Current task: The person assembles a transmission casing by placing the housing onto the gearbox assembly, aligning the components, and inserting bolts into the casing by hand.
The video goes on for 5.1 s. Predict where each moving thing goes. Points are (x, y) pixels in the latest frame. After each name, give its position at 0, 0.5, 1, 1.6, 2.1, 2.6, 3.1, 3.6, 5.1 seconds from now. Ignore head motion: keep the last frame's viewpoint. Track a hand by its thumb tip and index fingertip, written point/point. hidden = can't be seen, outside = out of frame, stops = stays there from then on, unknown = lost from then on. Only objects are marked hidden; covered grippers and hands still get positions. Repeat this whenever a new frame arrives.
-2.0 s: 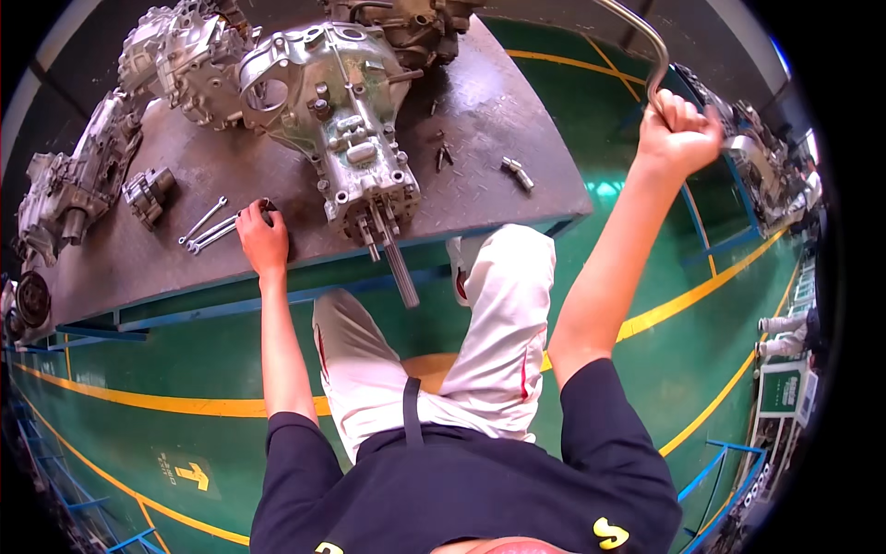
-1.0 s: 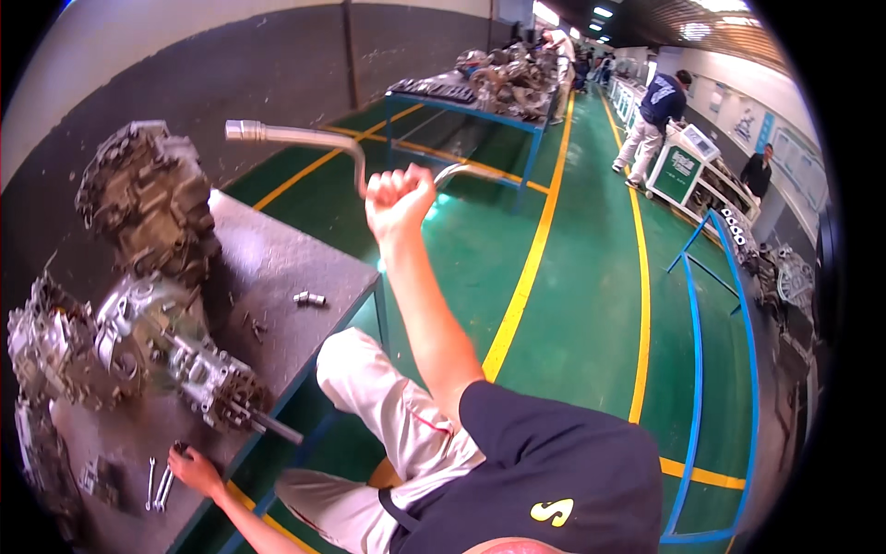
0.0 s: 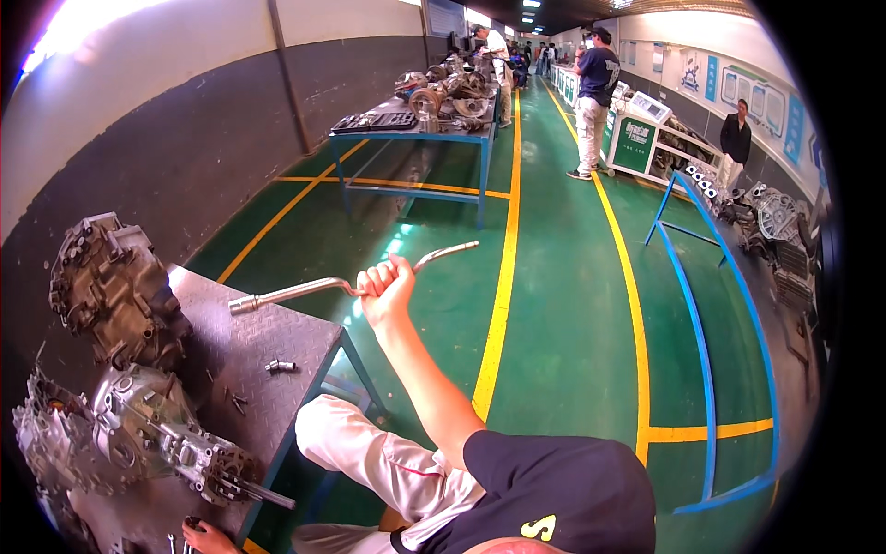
chrome speed handle wrench: (381, 284) (386, 325) (365, 424) (349, 408) (414, 311) (412, 327) (387, 432) (407, 406) (421, 389)
small chrome socket: (244, 305) (260, 426) hidden hidden hidden (213, 553) (205, 541) (198, 532) (197, 528)
left hand: (196, 519)/(185, 518) (208, 529)/(192, 529) (360, 522)/(352, 516) (405, 533)/(399, 540) outside (220, 551)/(210, 545) (203, 541)/(197, 536) (202, 531)/(190, 526) (210, 531)/(186, 523)
right hand: (391, 251)/(397, 280) (388, 291)/(395, 322) (352, 394)/(370, 417) (334, 353)/(359, 379) (411, 266)/(429, 289) (370, 316)/(393, 334) (363, 430)/(388, 424) (378, 398)/(405, 399) (388, 369)/(415, 378)

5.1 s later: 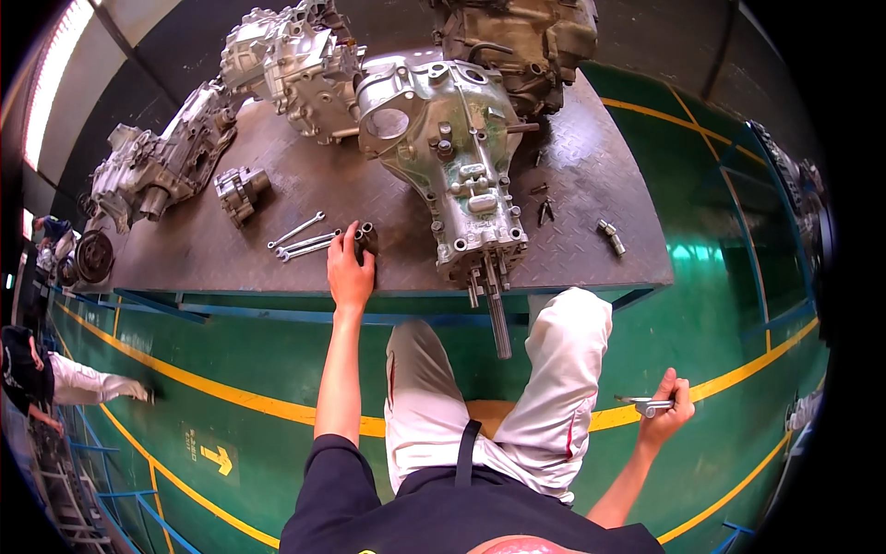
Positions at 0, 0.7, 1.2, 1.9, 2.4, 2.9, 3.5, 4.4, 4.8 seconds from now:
chrome speed handle wrench: (656, 404) (723, 354) (678, 180) (673, 176) (639, 201) (612, 205) stops
gearbox with bell housing and shafts: (457, 163) (457, 163) (457, 163) (457, 163) (457, 163) (457, 163) (461, 165) (487, 188) (429, 151)
left hand: (366, 251)/(354, 224) (425, 280)/(421, 257) (350, 307)/(349, 296) (485, 352)/(494, 324) (519, 356)/(529, 345) (512, 352)/(522, 342) (515, 316)/(495, 325) (508, 349)/(459, 357) (397, 139)/(368, 179)
right hand: (672, 368)/(668, 397) (743, 308)/(725, 341) (687, 112)/(675, 146) (670, 152)/(666, 157) (630, 174)/(629, 177) (615, 185)/(623, 187) (513, 199)/(496, 201) (491, 292)/(510, 230) (502, 141)/(524, 115)

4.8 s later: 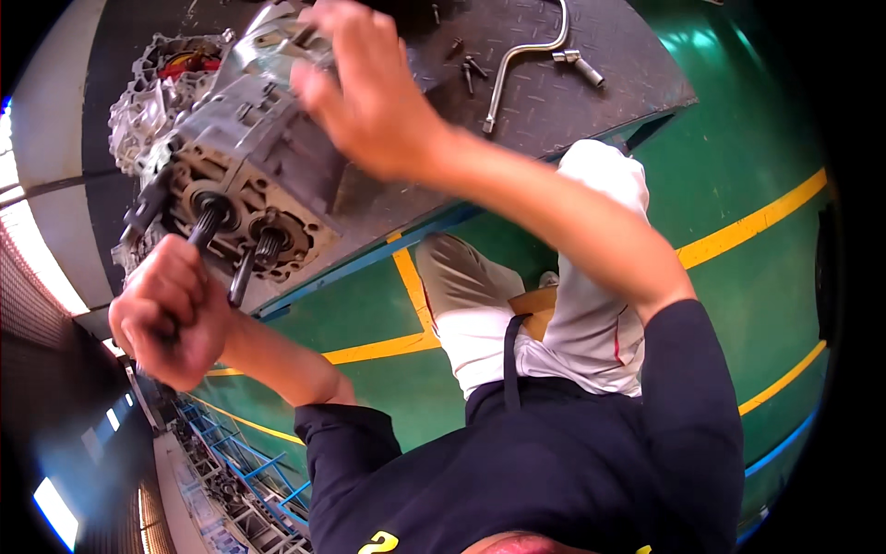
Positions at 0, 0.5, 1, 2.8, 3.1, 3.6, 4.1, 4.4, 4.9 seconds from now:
gearbox with bell housing and shafts: (263, 145) (280, 111) (298, 70) (319, 90) (313, 98) (285, 129) (293, 109) stops
left hand: (135, 330)/(167, 326) (77, 201)/(99, 224) (93, 43)/(97, 72) (97, 75)/(111, 92) (102, 97)/(121, 99) (295, 257)/(281, 255) (288, 239)/(280, 240) (286, 226)/(276, 231) (286, 241)/(277, 244)
right hand: (303, 82)/(322, 18) outside outside (387, 61)/(418, 59) (352, 47)/(364, 32) (70, 140)/(74, 122) (82, 110)/(88, 103) (83, 88)/(95, 61) (55, 89)/(84, 74)

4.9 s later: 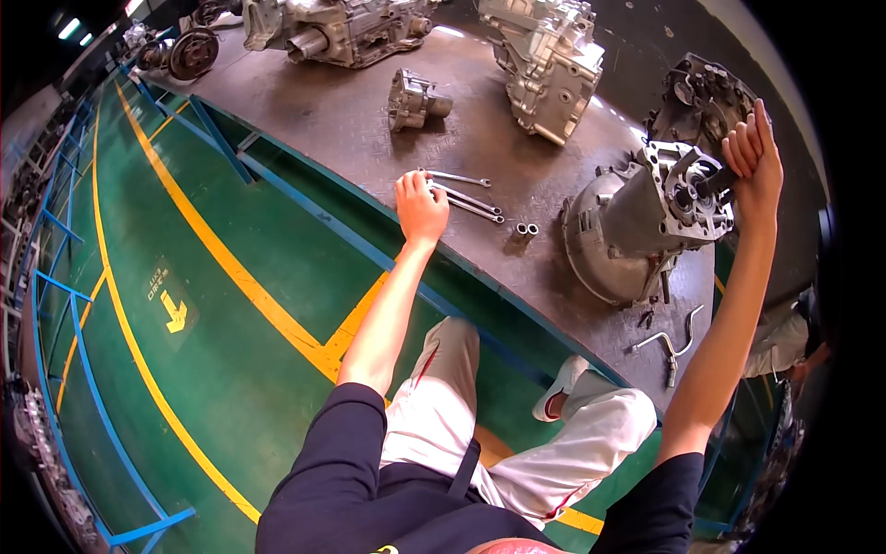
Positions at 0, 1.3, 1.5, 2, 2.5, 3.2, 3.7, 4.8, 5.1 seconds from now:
small aluminium extension housing: (417, 101) (419, 106) (387, 103) (376, 86) (618, 336) (602, 337) (610, 296) (620, 314) (608, 324)
left hand: (434, 187)/(427, 176) (404, 95)/(389, 98) (365, 73)/(351, 80) (240, 62)/(271, 52) (542, 282)/(546, 266) (550, 301)/(564, 295) (567, 293)/(591, 298) (588, 308)/(582, 285) (583, 324)/(566, 260)
right hand: (756, 107)/(758, 150) (737, 247)/(734, 245) (676, 335)/(674, 334) (643, 324)/(640, 315) (679, 355)/(668, 314) (658, 368)/(659, 323) (618, 334)/(663, 294) (673, 348)/(669, 298) (624, 386)/(650, 310)

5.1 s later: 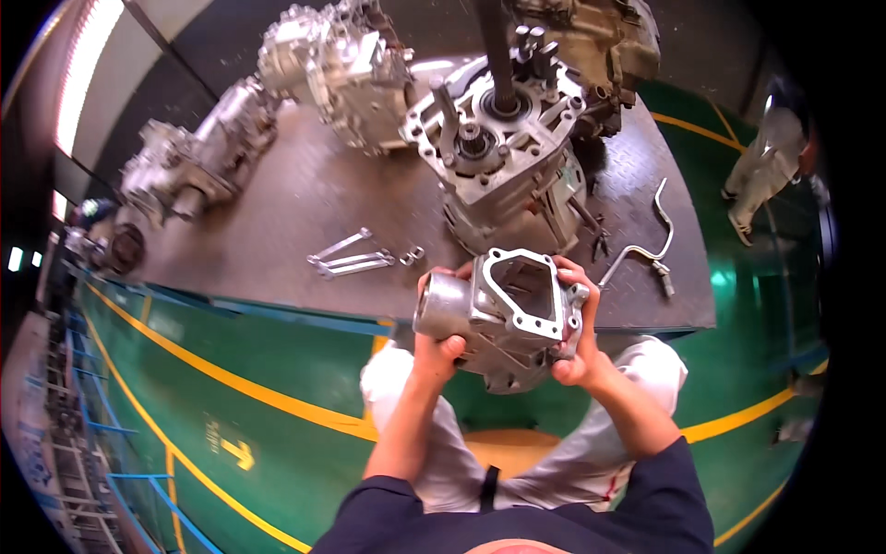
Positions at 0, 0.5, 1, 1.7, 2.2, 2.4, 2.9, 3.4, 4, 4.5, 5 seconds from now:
small aluminium extension housing: (501, 319) (309, 125) (443, 23) (469, 68) (459, 69) (460, 68) (463, 66) (461, 63) (464, 70) (478, 70) (480, 75)
left hand: (458, 343)/(441, 270) (178, 187)/(180, 140) outside (476, 21)/outside (470, 20)/outside (464, 19)/outside (473, 22)/outside (470, 33)/outside outside outside outside
right hand: (553, 374)/(559, 264) (517, 318)/(538, 231) (491, 297)/(509, 240) (484, 305)/(497, 257) (478, 315)/(487, 273) (477, 320)/(484, 276) (476, 319)/(483, 284) (474, 331)/(478, 297) (492, 339)/(490, 308) (487, 350)/(482, 322) (537, 178)/(559, 148)

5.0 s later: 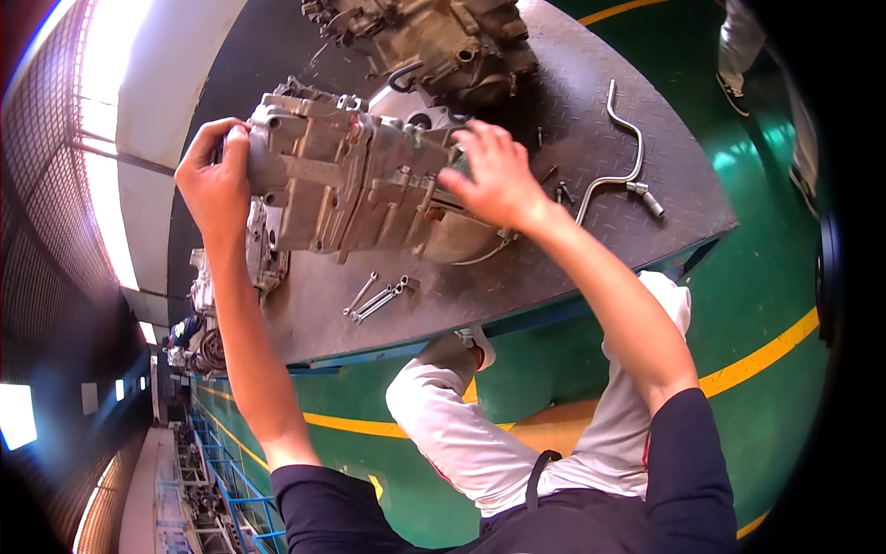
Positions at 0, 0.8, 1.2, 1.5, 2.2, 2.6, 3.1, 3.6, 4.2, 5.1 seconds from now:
gearbox with bell housing and shafts: (422, 191) (393, 200) (406, 220) (406, 221) (388, 226) (386, 224) (385, 229) (374, 241) (386, 230) (386, 230)
small aluminium extension housing: (305, 172) (253, 199) (279, 196) (316, 177) (328, 153) (332, 140) (329, 143) (321, 137) (310, 173) (319, 161)
left hand: (227, 138)/(234, 138) (207, 240)/(199, 235) (273, 245)/(284, 223) (278, 239)/(306, 239) (283, 239)/(305, 237) (282, 235)/(303, 231) (287, 236)/(304, 237) (290, 231)/(311, 233) (309, 241)/(329, 212) (329, 231)/(339, 210)
right hand: (442, 183)/(454, 139) (432, 228)/(444, 176) (305, 166)/(362, 169) (324, 141)/(354, 156) (315, 130)/(345, 153) (323, 119)/(351, 137) (325, 115)/(349, 140) (275, 136)/(299, 114) (211, 201)/(221, 179) (192, 175)/(223, 137)

